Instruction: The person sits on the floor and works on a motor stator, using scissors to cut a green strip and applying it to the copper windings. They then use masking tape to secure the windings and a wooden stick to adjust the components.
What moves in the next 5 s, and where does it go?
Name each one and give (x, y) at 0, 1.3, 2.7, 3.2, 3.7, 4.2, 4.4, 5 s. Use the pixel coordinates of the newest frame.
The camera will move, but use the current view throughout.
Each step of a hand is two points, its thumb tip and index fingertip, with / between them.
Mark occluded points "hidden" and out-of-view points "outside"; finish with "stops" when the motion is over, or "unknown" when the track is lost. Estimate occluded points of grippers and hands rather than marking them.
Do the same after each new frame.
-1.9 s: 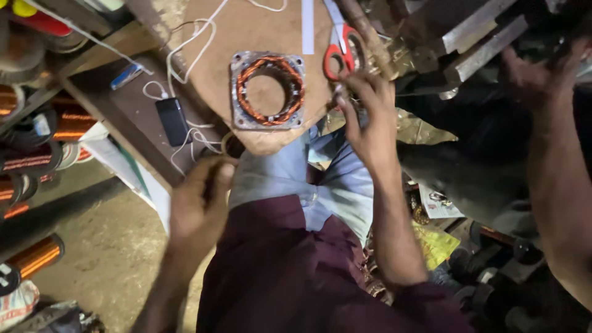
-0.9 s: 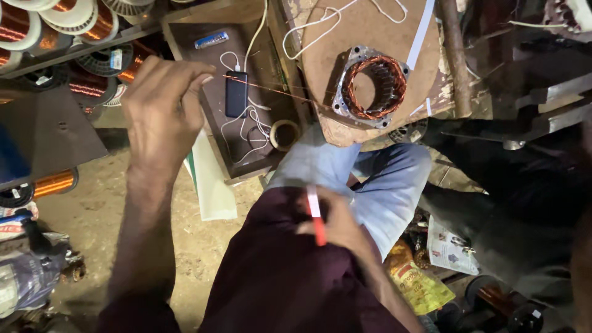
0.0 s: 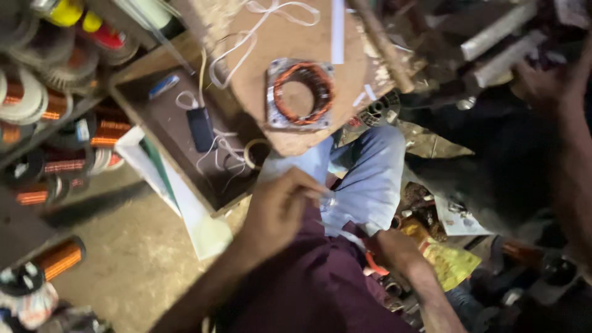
square motor stator with copper windings: (301, 94) (301, 94) (301, 94) (299, 93) (301, 91) (301, 90) (300, 90) (287, 57)
red-handled scissors: (364, 252) (402, 237) (358, 230) (375, 221) (388, 80) (367, 24) stops
thin copper wire piece: (326, 195) (398, 185) hidden hidden hidden hidden hidden hidden
left hand: (299, 195)/(312, 191) (382, 180)/(389, 182) unknown
right hand: (365, 248)/(373, 254) (407, 179)/(393, 184) (358, 245)/(375, 222) (380, 221)/(377, 220) (398, 93)/(396, 89) (373, 163)/(380, 153) (377, 185)/(374, 183) (385, 174)/(378, 177)

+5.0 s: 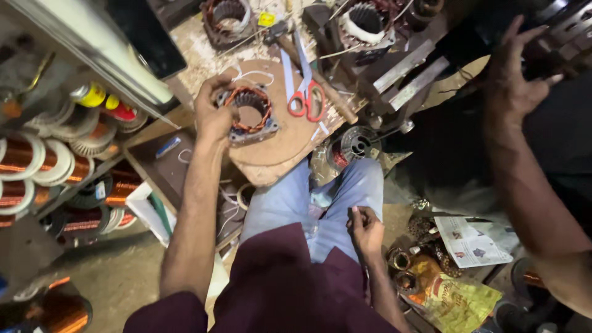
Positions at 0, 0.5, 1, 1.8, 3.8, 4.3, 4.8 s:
square motor stator with copper windings: (248, 114) (246, 115) (251, 115) (258, 132) stops
left hand: (237, 110)/(229, 73) (237, 112)/(232, 83) (239, 119)/(239, 93) (253, 154)/(244, 146) unknown
right hand: (352, 201)/(348, 205) (352, 195)/(350, 200) (347, 190)/(346, 197) (343, 190)/(342, 198) (311, 132)/(314, 115) (316, 92)/(315, 86) (330, 111)/(325, 104)

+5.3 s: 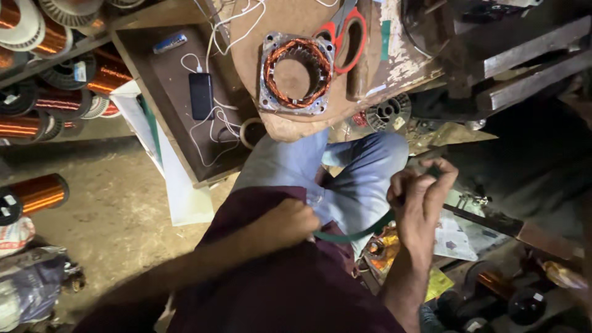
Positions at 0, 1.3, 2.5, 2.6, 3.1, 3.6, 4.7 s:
long green insulation strip: (368, 231) (359, 140) (358, 87) (358, 90) (360, 103) (379, 105) (350, 95)
left hand: (315, 234)/(314, 225) (263, 82)/(284, 80) (277, 109)/(282, 107) (279, 114)/(281, 108) (285, 110)/(289, 111) (290, 108)/(288, 107) (302, 129)/(318, 115)
right hand: (429, 175)/(426, 165) (320, 125)/(322, 112) (317, 117)/(305, 94) (318, 117)/(308, 89) (334, 114)/(313, 101) (332, 108)/(308, 95) (343, 109)/(354, 99)

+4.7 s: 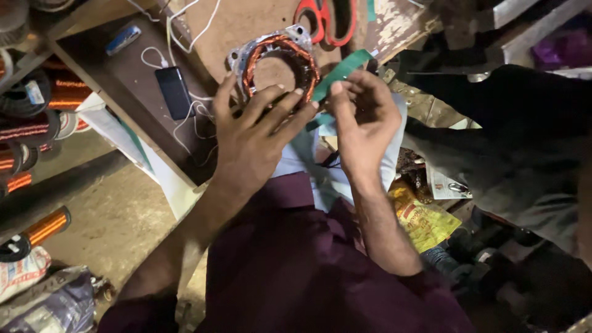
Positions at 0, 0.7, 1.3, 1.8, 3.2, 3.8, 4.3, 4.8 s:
square motor stator with copper windings: (276, 72) (277, 76) (281, 76) (282, 76) (296, 76) (282, 70) (279, 70) (277, 69)
long green insulation strip: (342, 70) (304, 25) (307, 45) hidden (361, 66) (350, 37) (310, 35) (311, 36)
left hand: (297, 121)/(311, 102) (280, 68)/(297, 46) (273, 51)/(294, 35) (279, 62)/(296, 39) (304, 122)/(310, 107) (277, 122)/(317, 104) (286, 124)/(309, 104) (268, 106)/(295, 103)
right hand: (337, 88)/(347, 74) (316, 70)/(324, 49) (317, 79)/(318, 59) (309, 59)/(331, 16) (332, 91)/(338, 84) (327, 84)/(337, 68) (321, 68)/(324, 49) (309, 98)/(320, 70)

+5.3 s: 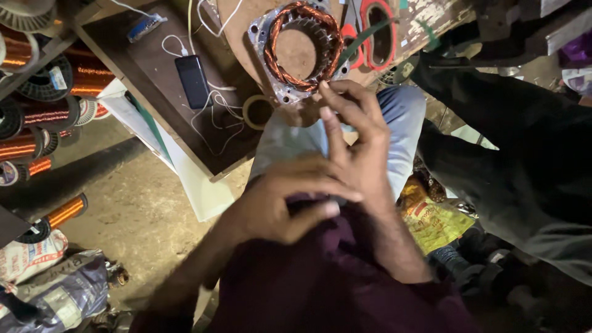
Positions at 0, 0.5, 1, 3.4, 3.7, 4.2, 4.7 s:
square motor stator with copper windings: (301, 50) (293, 34) (308, 44) (303, 52) (305, 49) (296, 43) (296, 43)
red-handled scissors: (364, 26) (364, 26) (364, 26) (364, 26) (369, 8) outside outside
long green insulation strip: (370, 31) (369, 30) (374, 26) (343, 10) (354, 24) (372, 47) (372, 47)
left hand: (328, 205)/(347, 196) (342, 35)/outside (327, 66)/(337, 31) (292, 23)/outside (289, 21)/outside (292, 68)/(261, 1) (311, 156)/(309, 146)
right hand: (328, 111)/(326, 87) (339, 112)/(335, 98) (349, 63)/(354, 51) (333, 52)/(361, 8) (378, 47)/(373, 31) (359, 87)/(369, 62) (332, 111)/(313, 112)

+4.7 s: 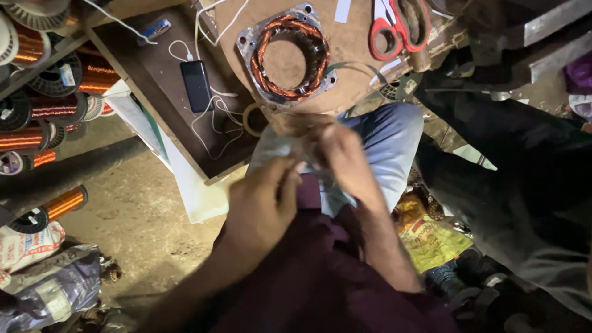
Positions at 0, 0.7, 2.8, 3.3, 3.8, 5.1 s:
square motor stator with copper windings: (287, 57) (290, 58) (298, 68) stops
red-handled scissors: (393, 17) (393, 17) (422, 144) (445, 105) (389, 22) (389, 35)
long green insulation strip: (359, 67) (359, 67) (349, 18) outside hidden hidden
left hand: (297, 169)/(295, 159) (316, 111)/(307, 83) (351, 15)/outside (349, 14)/outside unknown
right hand: (322, 125)/(305, 125) (346, 152)/(342, 125) (400, 172)/(425, 153) (459, 132)/(460, 107) (371, 59)/(374, 39) (358, 74)/(359, 58)

